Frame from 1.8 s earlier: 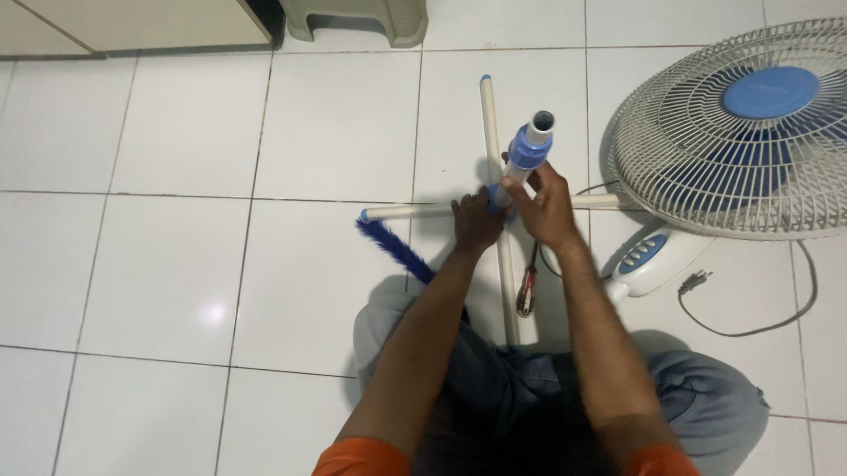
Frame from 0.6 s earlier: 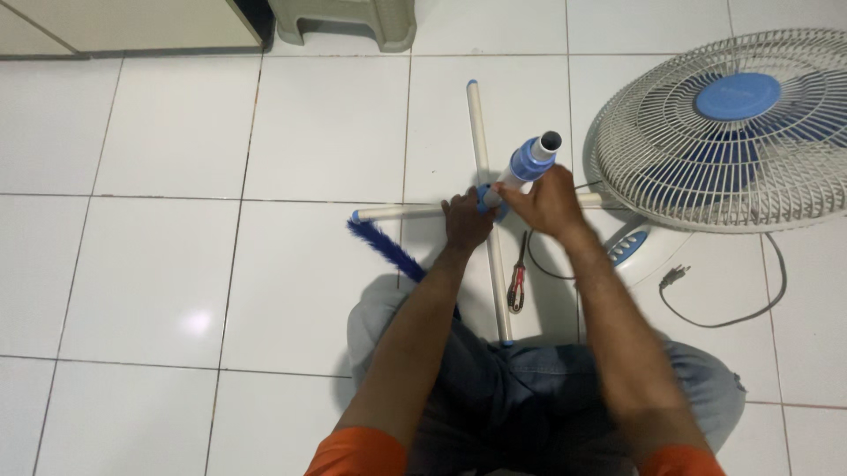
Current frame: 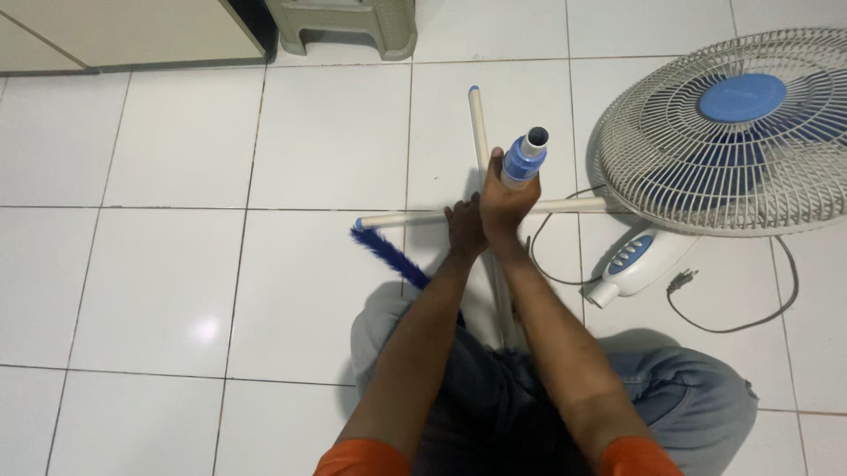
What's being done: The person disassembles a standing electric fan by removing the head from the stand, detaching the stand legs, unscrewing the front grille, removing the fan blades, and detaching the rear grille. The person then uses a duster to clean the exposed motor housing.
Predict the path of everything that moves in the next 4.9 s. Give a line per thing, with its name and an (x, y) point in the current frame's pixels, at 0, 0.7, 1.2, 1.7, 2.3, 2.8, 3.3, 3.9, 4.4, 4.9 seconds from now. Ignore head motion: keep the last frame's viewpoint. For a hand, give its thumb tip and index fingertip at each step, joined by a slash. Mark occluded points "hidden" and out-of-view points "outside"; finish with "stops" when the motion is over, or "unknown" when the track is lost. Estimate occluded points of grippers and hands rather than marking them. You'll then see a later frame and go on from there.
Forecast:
white fan stand pole: (513, 181) (503, 176) (513, 168) (507, 179) (514, 179) (515, 193) (604, 205) (497, 245) (498, 236) (479, 233)
blue locking collar: (523, 159) (513, 149) (528, 141) (520, 151) (528, 155) (541, 181) (686, 232) (567, 318) (545, 338) (548, 328)
left hand: (498, 221)/(481, 201) (496, 212)/(475, 194) (495, 212)/(474, 197) (494, 218)/(478, 197) (498, 218)/(477, 195) (499, 218)/(479, 200) (498, 206)/(500, 203) (476, 199)/(478, 197) (507, 203)/(503, 200) (499, 213)/(496, 211)
right hand: (492, 155)/(507, 156) (488, 178)/(497, 166) (485, 162)/(496, 155) (485, 172)/(508, 169) (487, 176)/(494, 174) (497, 203)/(507, 179) (556, 201)/(575, 181) (586, 308)/(549, 304) (541, 329)/(529, 314) (524, 330)/(544, 314)

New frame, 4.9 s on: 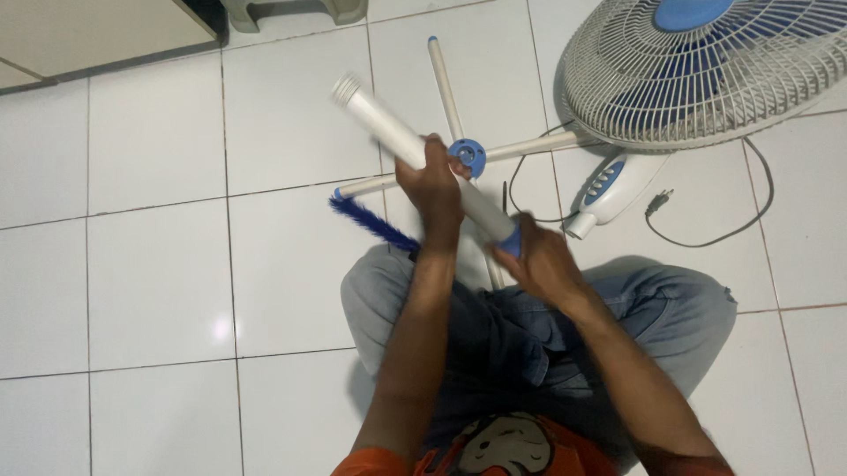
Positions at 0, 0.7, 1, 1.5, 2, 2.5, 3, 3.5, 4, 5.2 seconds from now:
white fan stand pole: (426, 164) (472, 195) (472, 193) (471, 193) (482, 195) (441, 191) (409, 146) (345, 94) (348, 95) (376, 109)
blue locking collar: (512, 243) (534, 232) (524, 231) (533, 235) (541, 239) (596, 235) (497, 193) (441, 156) (412, 124) (439, 129)
fan head with control panel: (692, 74) (692, 74) (692, 74) (692, 74) (692, 74) (692, 74) (692, 74) (692, 74) (692, 74) (717, 56)
front grille with blue cap: (696, 32) (696, 32) (696, 32) (696, 32) (696, 32) (696, 32) (696, 32) (696, 32) (696, 32) (713, 2)
left hand: (439, 138)/(437, 137) (429, 164)/(431, 169) (424, 168)/(426, 172) (423, 166)/(426, 169) (419, 168)/(420, 169) (382, 160)/(390, 171) (389, 132)/(392, 134) (381, 104)/(374, 107) (357, 123)/(344, 125) (378, 126)/(348, 142)
right hand: (489, 249)/(508, 231) (512, 239)/(529, 223) (508, 246)/(524, 215) (515, 250)/(530, 218) (525, 262)/(543, 225) (573, 244)/(582, 219) (502, 163)/(497, 163) (452, 125)/(445, 138) (408, 129)/(418, 121) (593, 176)/(661, 165)

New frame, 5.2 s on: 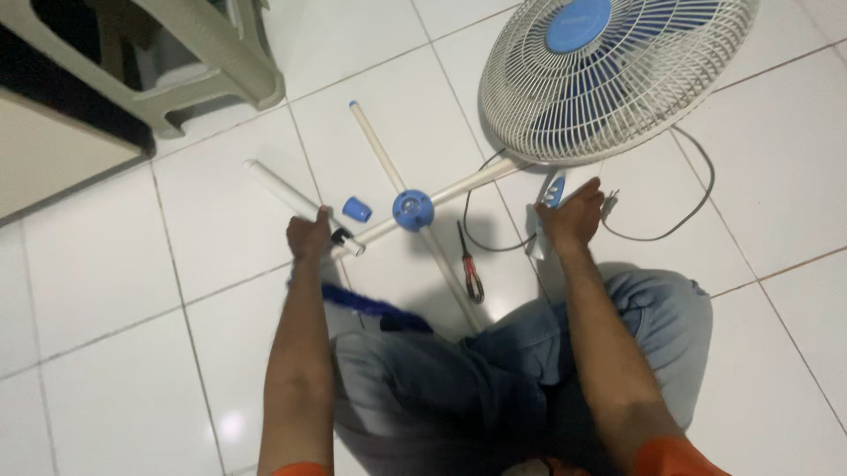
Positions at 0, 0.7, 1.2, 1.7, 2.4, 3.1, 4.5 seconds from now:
white fan stand pole: (303, 206) (312, 210) (342, 165) stops
red-handled screwdriver: (470, 266) (470, 266) (462, 244) (489, 230) (558, 269) (683, 238) (539, 259)
fan head with control panel: (609, 82) (580, 133) (570, 113) (558, 114) stops
front grille with blue cap: (590, 37) (559, 94) (547, 72) (537, 76) stops
left hand: (327, 205)/(304, 225) (383, 229)/(342, 215) (484, 252)/(465, 250) (503, 252)/(497, 241) (569, 289)/(565, 287) (520, 290)/(522, 279) (520, 278)/(524, 257)
right hand: (537, 208)/(598, 183) (561, 239)/(609, 202) (557, 229)/(610, 189) (555, 236)/(565, 225) (576, 256)/(564, 257) (710, 223)/(678, 220) (553, 271)/(552, 261)

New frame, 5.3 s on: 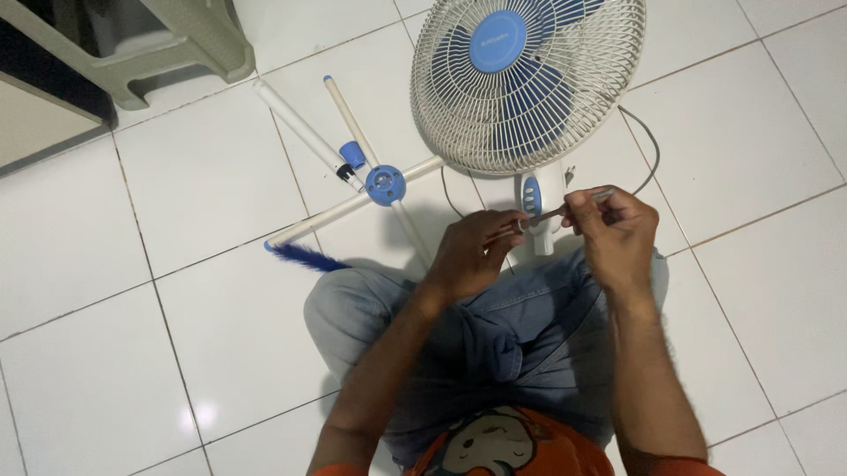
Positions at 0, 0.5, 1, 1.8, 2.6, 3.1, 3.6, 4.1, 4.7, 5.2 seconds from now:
red-handled screwdriver: (535, 219) (526, 240) (545, 246) (612, 145) (629, 112) (609, 148) (588, 228) (557, 229) (564, 207) (571, 196)
fan head with control panel: (527, 90) (527, 90) (527, 90) (522, 87) (502, 80) (464, 103) (469, 107) (459, 112) stops
front grille with blue cap: (507, 52) (507, 52) (507, 52) (498, 49) (492, 51) (448, 87) (460, 86) (454, 91) stops
left hand: (521, 239)/(522, 215) (514, 255)/(518, 234) (538, 256)/(529, 224) (445, 90)/(427, 121) (464, 126)/(425, 172) (428, 165)/(398, 184) (533, 183)/(493, 100) (529, 190)/(488, 109) (528, 189)/(483, 108) (504, 148)/(452, 94)
right hand: (570, 194)/(568, 202) (545, 223)/(542, 233) (566, 234)/(556, 234) (579, 123)/(613, 126) (585, 96)/(602, 97) (603, 123)/(592, 129) (584, 211)/(575, 201) (547, 211)/(542, 222) (555, 207)/(562, 211) (566, 208)/(571, 207)

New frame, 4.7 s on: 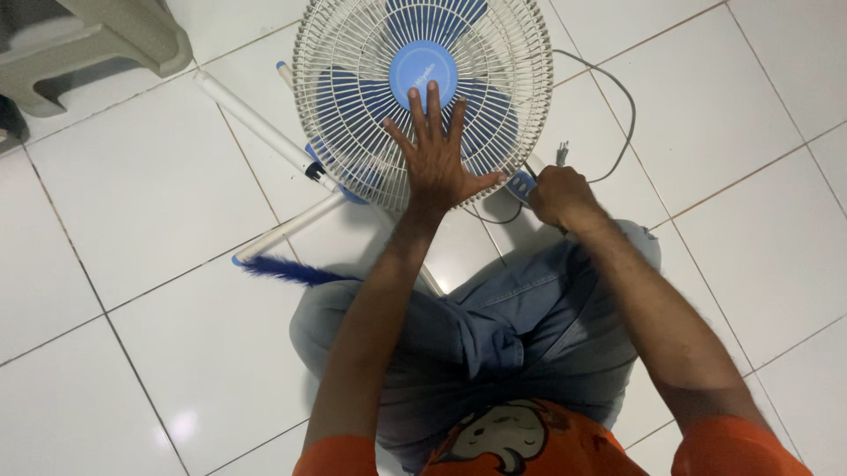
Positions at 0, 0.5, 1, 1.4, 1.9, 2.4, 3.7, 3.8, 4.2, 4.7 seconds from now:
red-handled screwdriver: (547, 193) (545, 184) (550, 175) (562, 166) (610, 153) (626, 139) (673, 111) (668, 109) (643, 79) (676, 90)
left hand: (510, 177)/(457, 96) (481, 137)/(422, 84) (453, 122)/(388, 64) (455, 98)/(388, 45) (443, 96)/(392, 61) (447, 97)/(394, 57) (439, 98)/(391, 60) (439, 97)/(391, 62) (435, 95)/(388, 64) (423, 96)/(385, 67)
right hand: (537, 194)/(544, 198) (548, 195)/(553, 193) (550, 186)/(546, 185) (546, 184)/(546, 178) (561, 171)/(558, 161) (557, 163)/(553, 157) (569, 144)/(563, 140) (566, 147)/(563, 142) (557, 126)/(557, 125) (559, 133)/(551, 143)

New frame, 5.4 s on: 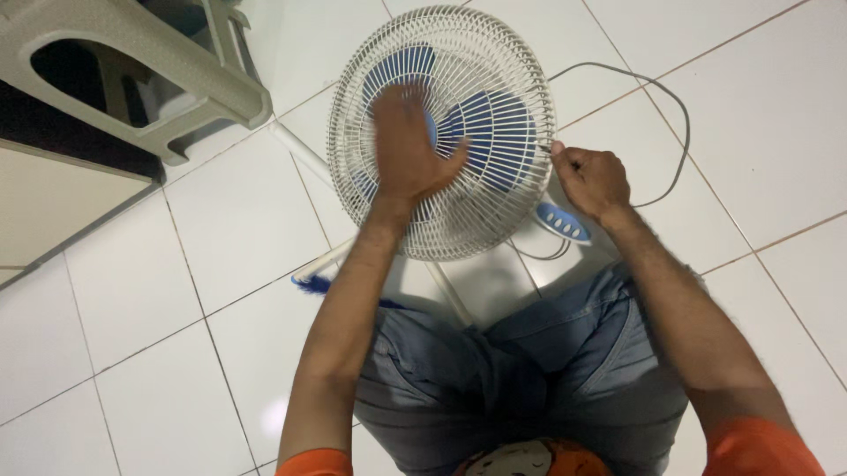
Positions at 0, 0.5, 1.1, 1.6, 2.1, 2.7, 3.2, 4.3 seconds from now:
red-handled screwdriver: (572, 161) (601, 181) (601, 160) (592, 158) (626, 140) stops
fan head with control panel: (445, 140) (440, 139) (436, 138) (437, 138) (434, 139) (433, 139) (441, 145) (474, 132)
front grille with blue cap: (421, 130) (405, 135) (402, 131) (402, 132) (402, 129) (400, 129) (388, 135) (401, 119)
left hand: (463, 144)/(428, 101) (543, 184)/(536, 104) (535, 179)/(533, 103) (527, 179)/(532, 110) (560, 177)/(531, 102) (563, 194)/(523, 110) (524, 186)/(529, 141) (505, 210)/(522, 171)
right hand: (551, 148)/(562, 178) (549, 167)/(542, 185) (562, 165)/(566, 176) (576, 175)/(581, 169) (542, 165)/(539, 141) (532, 181)/(527, 138) (531, 172)/(526, 144) (556, 62)/(560, 76)

